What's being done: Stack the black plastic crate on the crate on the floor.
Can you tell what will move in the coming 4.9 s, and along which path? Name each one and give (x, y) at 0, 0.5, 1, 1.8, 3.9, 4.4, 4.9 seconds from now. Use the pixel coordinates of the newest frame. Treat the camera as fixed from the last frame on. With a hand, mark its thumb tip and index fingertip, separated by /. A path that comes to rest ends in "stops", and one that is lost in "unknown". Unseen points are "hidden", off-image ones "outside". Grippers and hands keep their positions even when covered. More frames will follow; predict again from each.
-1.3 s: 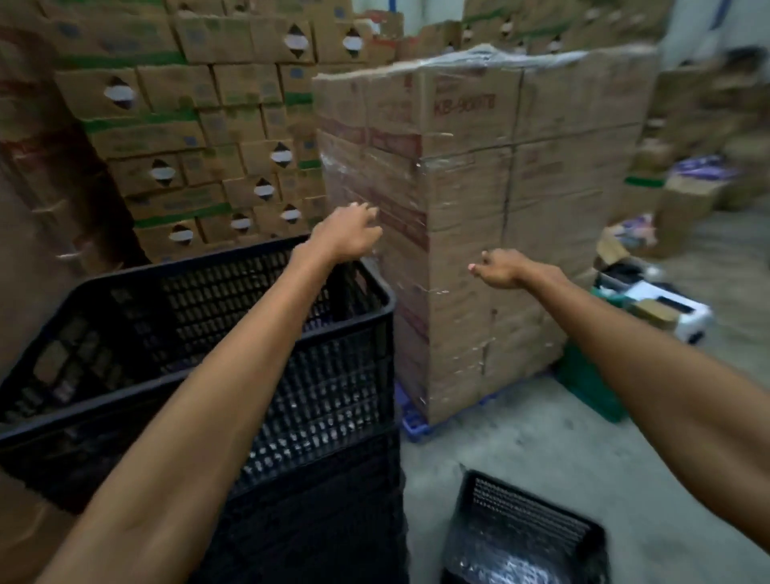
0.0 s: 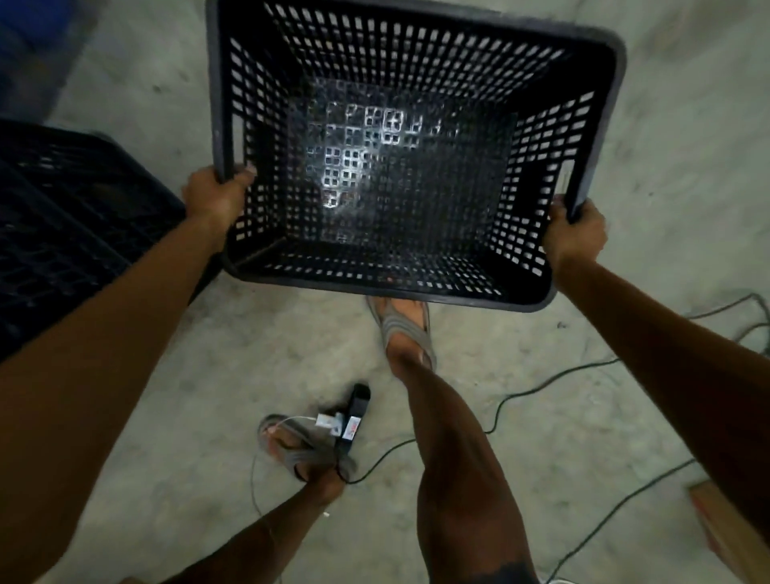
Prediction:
black plastic crate: (407, 159) (505, 105) hidden hidden hidden hidden hidden
left hand: (249, 164)/(237, 173) outside unknown
right hand: (554, 200)/(558, 205) outside unknown

